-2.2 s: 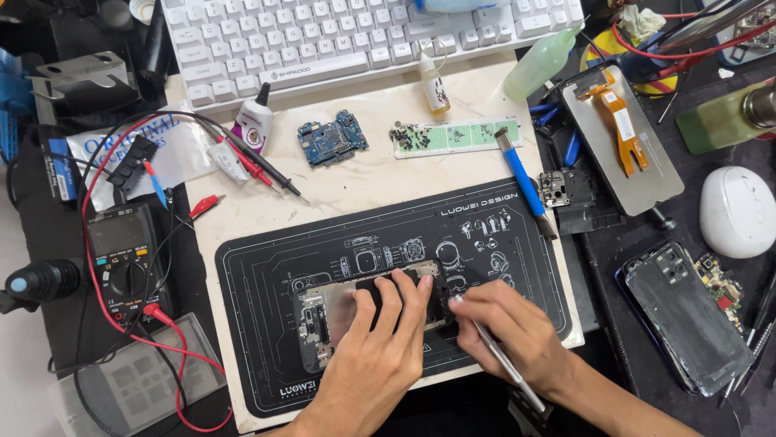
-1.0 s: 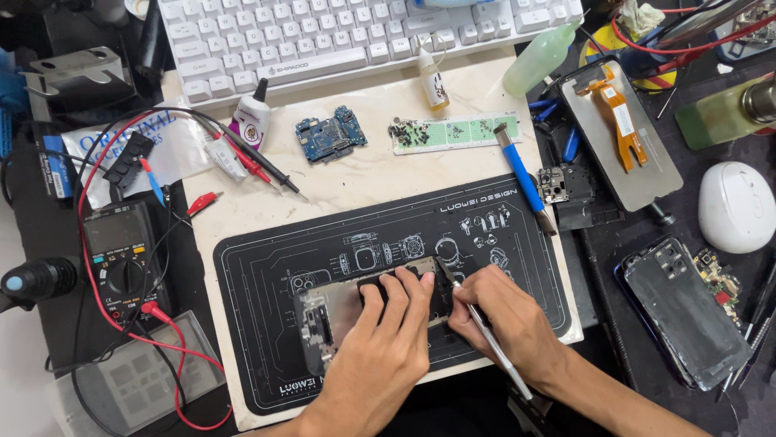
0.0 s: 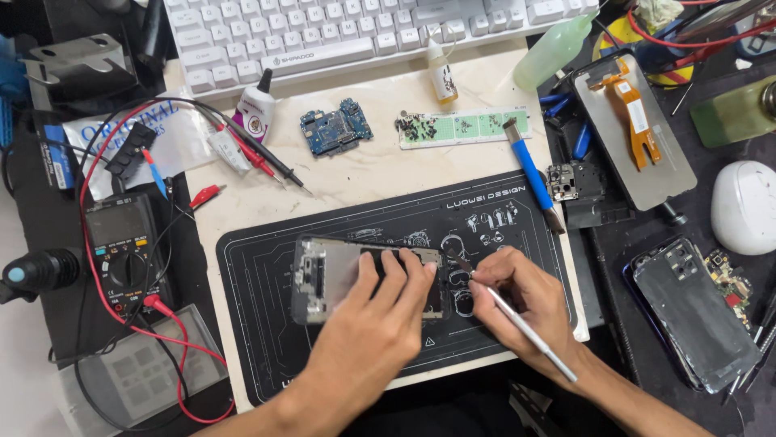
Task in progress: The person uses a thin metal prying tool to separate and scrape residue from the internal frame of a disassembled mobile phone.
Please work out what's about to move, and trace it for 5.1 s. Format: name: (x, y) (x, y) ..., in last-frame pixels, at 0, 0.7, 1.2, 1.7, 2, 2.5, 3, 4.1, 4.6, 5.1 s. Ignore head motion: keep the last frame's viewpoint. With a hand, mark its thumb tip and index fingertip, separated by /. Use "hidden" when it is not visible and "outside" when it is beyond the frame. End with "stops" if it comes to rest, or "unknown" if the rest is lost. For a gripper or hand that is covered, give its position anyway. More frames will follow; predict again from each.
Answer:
disassembled phone frame: (367, 283) (384, 317) (366, 283) (357, 253) (361, 271) (370, 300) (369, 299) (362, 248) stops
thin metal prying tool: (515, 318) (503, 327) (502, 318) (509, 302) (493, 324) (498, 322) (501, 318) (512, 301) (519, 315) (516, 316)
left hand: (392, 317)/(417, 259) (418, 326)/(428, 268) (396, 311)/(421, 260) (374, 284)/(417, 254) (384, 304)/(419, 256) (397, 321)/(419, 265) (400, 318)/(421, 265) (376, 285)/(420, 251) (375, 278)/(413, 250) (362, 268)/(385, 237)
right hand: (472, 290)/(481, 281) (465, 299)/(478, 288) (463, 303)/(468, 279) (472, 293)/(467, 275) (457, 303)/(467, 292) (461, 298)/(470, 286) (460, 298)/(469, 284) (473, 279)/(484, 267) (484, 292)/(486, 280) (483, 288)/(491, 282)

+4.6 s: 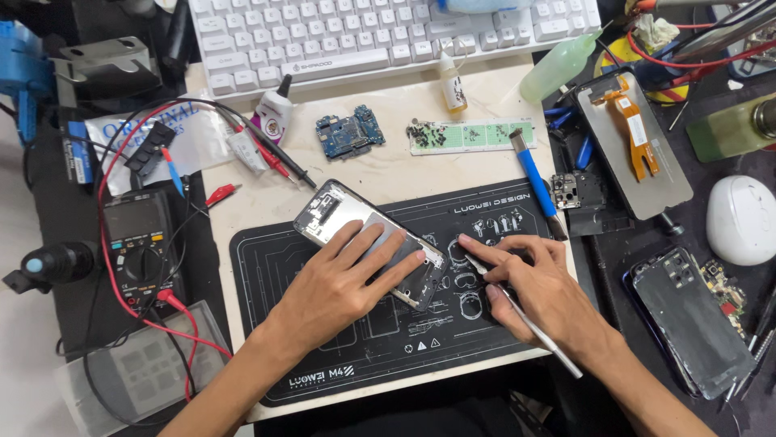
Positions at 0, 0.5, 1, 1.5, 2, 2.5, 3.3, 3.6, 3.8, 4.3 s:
disassembled phone frame: (371, 245) (375, 246) (411, 294) (410, 290) (431, 293) (402, 250) (397, 267) (406, 292) stops
thin metal prying tool: (524, 316) (520, 317) (496, 319) (478, 310) (537, 303) (544, 283) (548, 292) (520, 296) (493, 318) (489, 322)
left hand: (383, 277)/(422, 249) (370, 266)/(394, 236) (395, 305)/(420, 280) (389, 303)/(418, 277) (395, 292)/(414, 264) (400, 263)/(406, 235) (377, 277)/(363, 268) (400, 306)/(411, 282) (393, 309)/(412, 279) (393, 308)/(418, 279)
right hand: (489, 293)/(492, 281) (488, 289)/(496, 282) (461, 301)/(470, 289) (453, 292)/(463, 284) (504, 257)/(515, 257) (517, 252)/(525, 250) (522, 261)/(505, 266) (492, 276)/(500, 266) (462, 303)/(469, 299) (459, 306)/(471, 299)

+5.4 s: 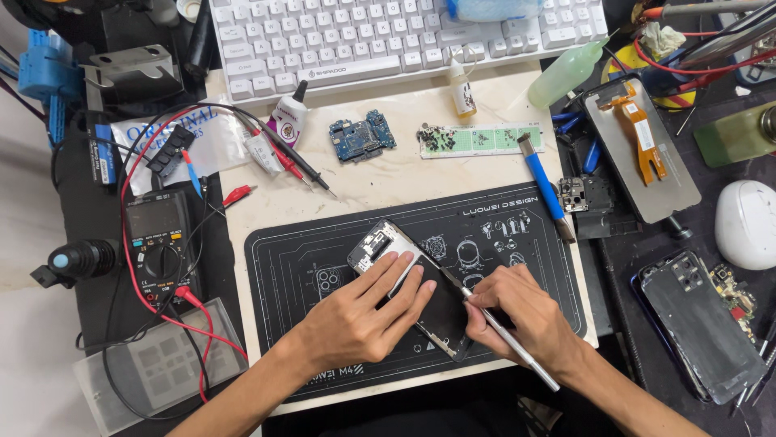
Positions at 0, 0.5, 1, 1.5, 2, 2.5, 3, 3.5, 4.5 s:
thin metal prying tool: (497, 327) (489, 318) (496, 325) (489, 322) (479, 312) (487, 318) stops
right hand: (466, 311)/(477, 301) (459, 309)/(470, 296) (461, 309)/(470, 298) (458, 307)/(467, 294) (449, 298)/(459, 289) (454, 304)/(464, 296) (453, 300)/(464, 293) (451, 301)/(459, 289) (449, 302)/(457, 291)

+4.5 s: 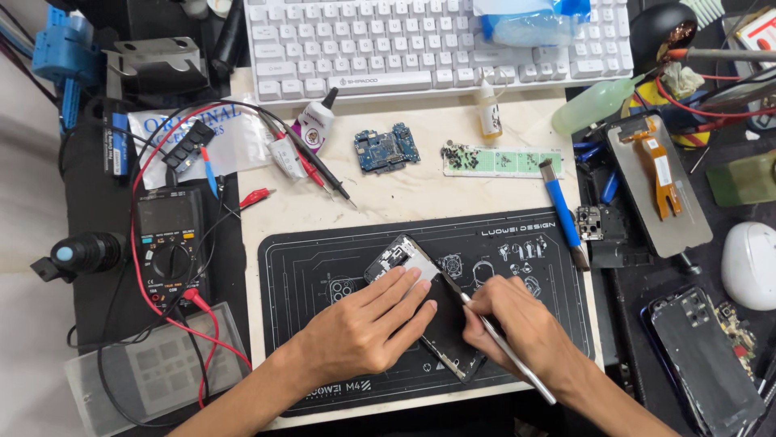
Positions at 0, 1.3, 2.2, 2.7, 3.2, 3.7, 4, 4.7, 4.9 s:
thin metal prying tool: (497, 339) (488, 329) (475, 313) (502, 337) (546, 379) (497, 328) (470, 303) (460, 296) (463, 297)
right hand: (463, 319)/(473, 309) (458, 313)/(469, 303) (443, 299)/(453, 289) (468, 318)/(476, 307) (510, 362)/(524, 355) (465, 315)/(478, 307) (438, 289)/(449, 280) (430, 289)/(440, 276) (428, 290)/(441, 278)

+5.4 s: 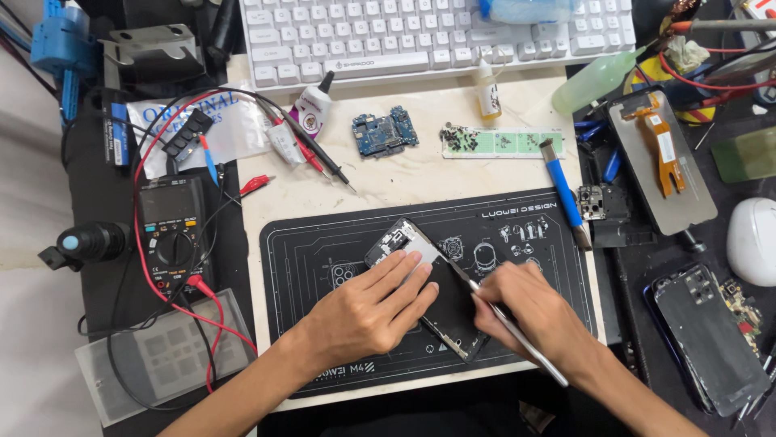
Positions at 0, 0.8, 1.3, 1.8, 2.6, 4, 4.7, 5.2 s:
thin metal prying tool: (507, 323) (473, 293) (457, 285) (507, 306) (522, 315) (512, 307) (475, 292) (475, 281)
right hand: (474, 309)/(483, 295) (443, 281)/(450, 267) (423, 275)/(429, 259) (471, 280)/(479, 270) (483, 322)/(480, 261) (471, 281)/(478, 262) (440, 276)/(448, 262) (436, 263)/(445, 251)

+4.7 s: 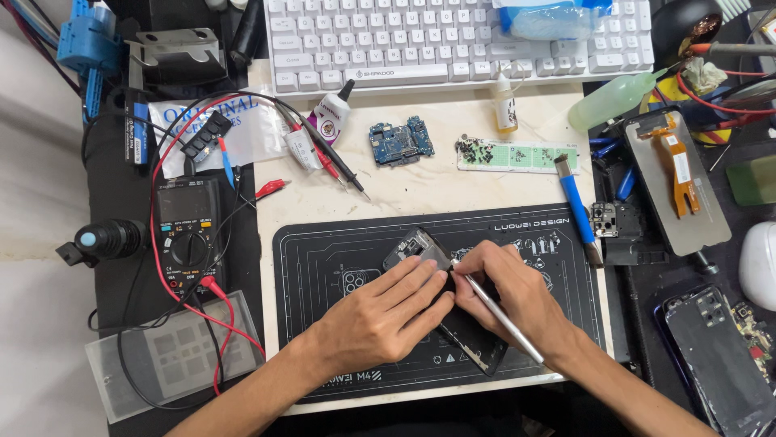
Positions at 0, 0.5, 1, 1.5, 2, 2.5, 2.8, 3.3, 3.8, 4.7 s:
disassembled phone frame: (445, 301) (447, 301) (446, 300) (445, 291) (453, 281) stops
thin metal prying tool: (489, 302) (488, 291) (485, 281) (549, 319) (578, 362) (578, 358) (576, 358) (598, 360) (591, 360) (591, 340)
left hand: (427, 309)/(446, 291) (425, 314)/(445, 291) (426, 311)/(446, 291) (430, 312)/(458, 287) (429, 301)/(464, 277) stops
right hand: (453, 285)/(462, 272) (449, 272)/(459, 261) (450, 263)/(459, 249) (514, 300)/(525, 289) (541, 342)/(550, 331) (543, 334)/(553, 323) (544, 339)/(551, 324) (559, 323)/(570, 315) (543, 328)/(559, 321) (544, 320)/(553, 308)

